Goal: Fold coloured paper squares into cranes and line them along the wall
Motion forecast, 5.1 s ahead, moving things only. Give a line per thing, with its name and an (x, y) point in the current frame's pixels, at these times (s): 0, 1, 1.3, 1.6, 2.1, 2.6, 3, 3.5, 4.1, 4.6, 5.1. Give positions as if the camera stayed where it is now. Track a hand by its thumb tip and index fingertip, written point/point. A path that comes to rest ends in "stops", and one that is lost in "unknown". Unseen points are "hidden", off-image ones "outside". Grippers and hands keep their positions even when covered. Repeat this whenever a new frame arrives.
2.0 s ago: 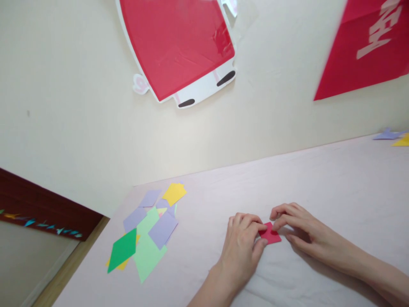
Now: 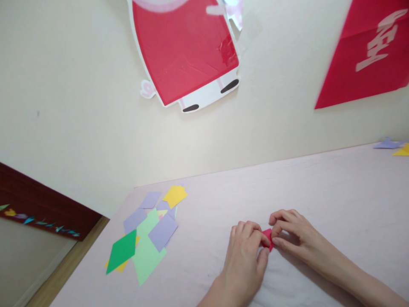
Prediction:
red origami paper: (268, 239) (265, 237) (264, 237) (264, 237) (264, 237) (265, 236) (266, 237) (266, 238) (267, 238) (264, 242) (266, 248)
left hand: (264, 249)/(269, 247) (271, 264)/(271, 249) (272, 265)/(272, 248) (272, 266)/(272, 248) (270, 263)/(272, 248) (266, 263)/(273, 246) (263, 269)/(274, 248) (258, 270)/(271, 243) (264, 271)/(268, 244) (263, 263)/(261, 242) (270, 268)/(267, 243)
right hand: (270, 236)/(275, 244) (272, 235)/(274, 241) (271, 234)/(273, 240) (271, 233)/(274, 240) (271, 233)/(273, 239) (273, 233)/(271, 236) (276, 237)/(271, 235) (275, 233)/(270, 231) (271, 242)/(264, 228) (271, 251)/(261, 227) (273, 243)/(264, 227)

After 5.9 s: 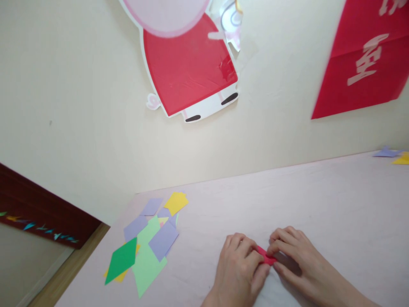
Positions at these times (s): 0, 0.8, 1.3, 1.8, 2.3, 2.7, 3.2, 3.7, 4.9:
left hand: (267, 264)/(267, 263) (257, 253)/(259, 258) (258, 254)/(260, 257) (255, 256)/(261, 256) (255, 257)/(261, 256) (252, 257)/(261, 256) (259, 262)/(264, 257) (255, 273)/(261, 257) (254, 265)/(265, 254)
right hand: (274, 258)/(271, 265) (272, 251)/(274, 261) (274, 252)/(274, 261) (273, 254)/(271, 260) (267, 254)/(269, 257) (282, 257)/(270, 258) (271, 254)/(268, 258) (272, 255)/(270, 259) (267, 258)/(267, 255)

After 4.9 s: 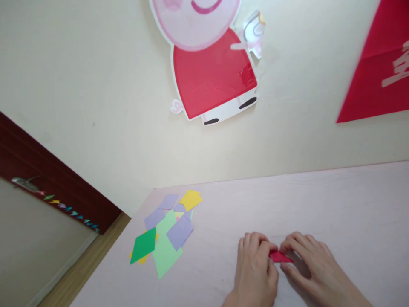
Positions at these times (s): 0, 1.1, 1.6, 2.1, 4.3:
red origami paper: (279, 257) (275, 247) (280, 239) (277, 236) (287, 250)
left hand: (268, 265)/(280, 256) (276, 246)/(273, 255) (276, 229)/(275, 241) (271, 228)/(272, 235) (174, 208)/(173, 204)
right hand: (281, 261)/(282, 258) (281, 249)/(284, 257) (284, 240)/(289, 253) (286, 240)/(290, 256) (289, 242)/(292, 255)

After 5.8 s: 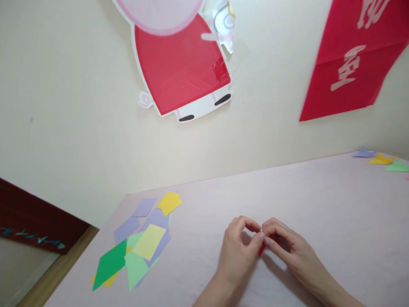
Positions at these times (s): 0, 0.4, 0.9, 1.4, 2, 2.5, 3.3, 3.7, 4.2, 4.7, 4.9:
red origami paper: (262, 247) (261, 242) (270, 243) (260, 241) (259, 247) (261, 246) (264, 244) (262, 244) (266, 245) (262, 242) (260, 243)
left hand: (261, 234)/(262, 233) (257, 240)/(261, 241) (260, 242)/(263, 248) (250, 236)/(255, 232) (246, 249)/(263, 245) (257, 245)/(263, 249) (258, 237)/(261, 243) (255, 236)/(259, 242) (258, 238)/(263, 243) (256, 236)/(261, 237) (254, 235)/(262, 235)
right hand: (261, 234)/(265, 248) (262, 233)/(266, 247) (263, 237)/(267, 246) (265, 234)/(269, 245) (270, 249)/(265, 257) (269, 243)/(268, 251) (268, 233)/(263, 240) (262, 234)/(264, 241) (268, 234)/(263, 241) (264, 233)/(264, 240) (265, 235)/(263, 238)

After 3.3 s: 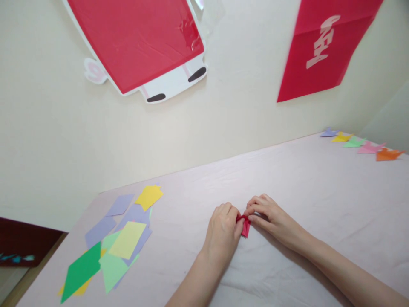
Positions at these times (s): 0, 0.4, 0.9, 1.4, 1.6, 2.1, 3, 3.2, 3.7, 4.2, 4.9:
red origami paper: (244, 224) (242, 225) (245, 225) (242, 223) (241, 224) (242, 225) (240, 211) (239, 210) (242, 217) (241, 215) (239, 213)
left hand: (239, 219)/(241, 224) (236, 219)/(239, 224) (239, 220)/(243, 224) (237, 219)/(241, 218) (235, 218)/(242, 217) (240, 217)/(241, 220) (235, 206)/(228, 195) (244, 212)/(244, 206) (245, 220)/(248, 216) (245, 208)/(246, 214) (243, 208)/(244, 213)
right hand: (247, 214)/(243, 221) (242, 216)/(244, 222) (247, 215)/(243, 222) (243, 215)/(244, 221) (245, 216)/(243, 219) (244, 217)/(243, 219) (244, 205)/(247, 210) (246, 205)/(248, 211) (245, 211)/(237, 214) (243, 209)/(238, 212) (244, 201)/(247, 210)

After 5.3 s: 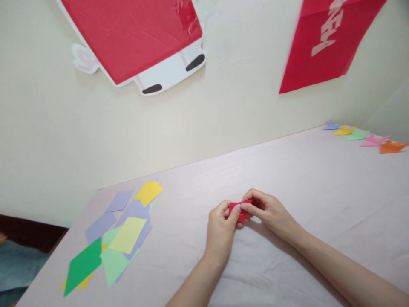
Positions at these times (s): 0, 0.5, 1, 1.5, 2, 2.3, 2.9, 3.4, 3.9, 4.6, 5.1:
red origami paper: (240, 211) (239, 210) (240, 210) (241, 212) (241, 211) (240, 210) (241, 210) (241, 211) (240, 207) (242, 211) (233, 204)
left hand: (243, 202)/(244, 211) (242, 203)/(246, 210) (243, 203)/(245, 210) (245, 203)/(247, 210) (245, 203)/(245, 209) (244, 203)/(244, 209) (251, 210)/(251, 212) (254, 213)/(252, 213) (240, 205)/(240, 206) (242, 218)/(247, 205) (235, 214)/(235, 197)
right hand: (240, 203)/(244, 207) (245, 194)/(248, 208) (251, 187)/(253, 201) (242, 197)/(251, 210) (247, 194)/(254, 207) (245, 197)/(249, 205) (242, 201)/(249, 209) (241, 201)/(250, 209) (244, 197)/(247, 205) (241, 203)/(240, 194) (244, 208)/(236, 210)

